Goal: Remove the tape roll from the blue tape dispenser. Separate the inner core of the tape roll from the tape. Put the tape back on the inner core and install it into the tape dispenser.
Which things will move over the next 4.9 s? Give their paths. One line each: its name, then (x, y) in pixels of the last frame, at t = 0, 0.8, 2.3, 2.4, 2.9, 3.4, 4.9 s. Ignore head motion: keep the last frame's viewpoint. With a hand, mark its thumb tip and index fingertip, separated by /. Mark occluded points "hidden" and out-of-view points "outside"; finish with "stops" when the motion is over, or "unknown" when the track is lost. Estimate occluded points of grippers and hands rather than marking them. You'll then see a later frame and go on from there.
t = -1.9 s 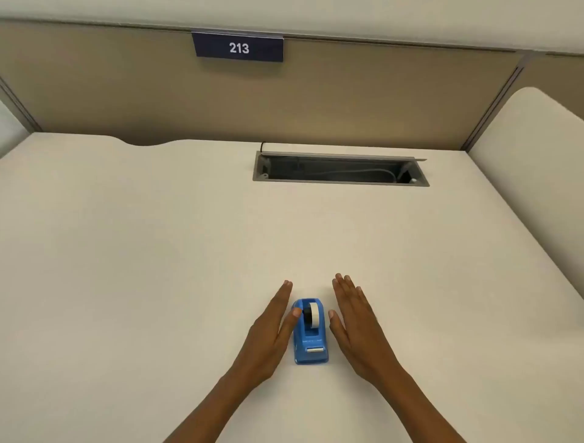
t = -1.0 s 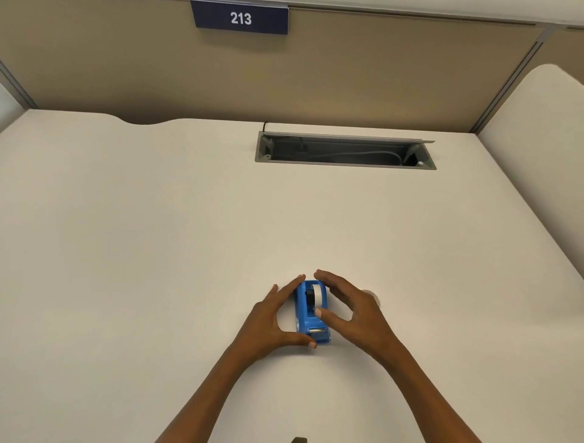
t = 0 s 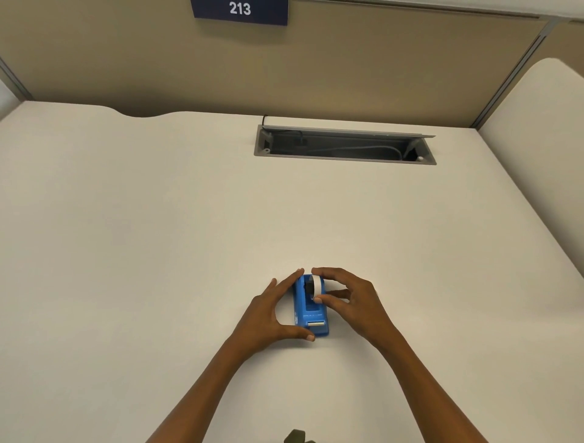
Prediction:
white tape roll: (317, 287) (328, 268) (320, 268) (324, 260) (312, 237) (306, 243) (305, 243)
black inner core: (309, 288) (319, 268) (307, 272) (305, 272) (297, 270) (288, 266) (312, 282)
shiny clear tape roll: (367, 291) (367, 291) (367, 291) (367, 291) (367, 291) (367, 291) (344, 280)
left hand: (317, 332)/(301, 268) (314, 297)/(303, 254) (300, 272)/(304, 260) (298, 271)/(300, 260) (291, 267)/(293, 259) (283, 266)/(283, 257) (310, 282)/(308, 267)
right hand: (314, 294)/(313, 269) (324, 279)/(327, 253) (320, 279)/(318, 252) (322, 273)/(323, 242) (306, 245)/(313, 226) (302, 251)/(307, 232) (338, 298)/(340, 264)

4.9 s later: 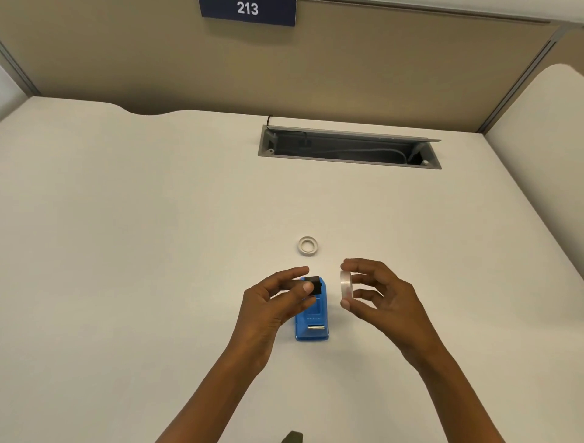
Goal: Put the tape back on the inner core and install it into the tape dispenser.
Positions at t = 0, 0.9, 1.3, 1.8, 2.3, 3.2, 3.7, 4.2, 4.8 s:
black inner core: (313, 286) (322, 292) (321, 292) (320, 296) (309, 288) stops
shiny clear tape roll: (346, 286) (331, 290) (329, 292) (326, 295) (316, 287) (313, 289) stops
left hand: (311, 286)/(310, 271) (315, 293)/(319, 278) (314, 293)/(315, 279) (316, 298)/(323, 284) (312, 315)/(303, 266) (313, 309)/(299, 268) (310, 306)/(305, 272) (315, 302)/(314, 274) (316, 300)/(309, 265)
right hand: (340, 302)/(342, 268) (330, 303)/(327, 268) (327, 308)/(325, 271) (323, 310)/(322, 276) (313, 297)/(315, 268) (310, 294)/(312, 270) (343, 276)/(343, 269) (334, 289)/(320, 284) (324, 293)/(311, 275)

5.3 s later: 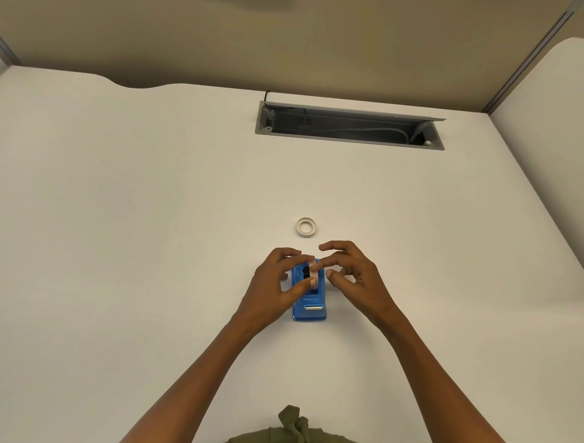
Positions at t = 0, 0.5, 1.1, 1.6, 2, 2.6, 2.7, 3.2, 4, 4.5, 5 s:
right hand: (329, 271)/(312, 264) (318, 274)/(309, 257) (315, 263)/(312, 254) (310, 272)/(311, 256) (311, 260)/(312, 257) (314, 272)/(318, 262) (313, 271)/(318, 261) (314, 261)/(317, 261) (311, 266)/(314, 262) (316, 271)/(313, 266) (317, 272)/(315, 271)

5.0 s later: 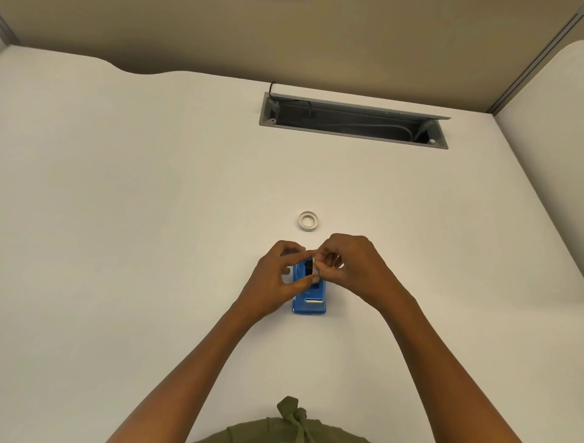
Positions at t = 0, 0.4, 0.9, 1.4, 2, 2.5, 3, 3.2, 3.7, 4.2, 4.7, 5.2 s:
left hand: (316, 274)/(316, 248) (314, 273)/(314, 248) (316, 273)/(315, 248) (318, 274)/(317, 242) (314, 270)/(315, 249) (313, 277)/(312, 249) (315, 277)/(313, 250) (317, 278)/(313, 251) (322, 304)/(312, 242) (317, 313)/(312, 248) stops
right hand: (319, 266)/(317, 265) (317, 257)/(319, 258) (316, 264)/(318, 254) (315, 254)/(317, 256) (329, 265)/(315, 258) (314, 272)/(314, 253) (315, 253)/(315, 254) (318, 259)/(317, 254) (317, 263)/(318, 262) (319, 278)/(320, 276) (320, 292)/(323, 287) (315, 306)/(319, 298)

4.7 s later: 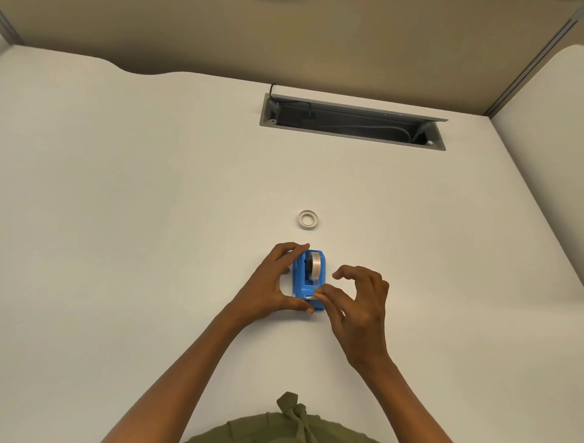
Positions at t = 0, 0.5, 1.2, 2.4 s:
right hand: (319, 288)/(323, 283) (315, 302)/(319, 294) (311, 306)/(318, 298) (315, 303)/(326, 254)

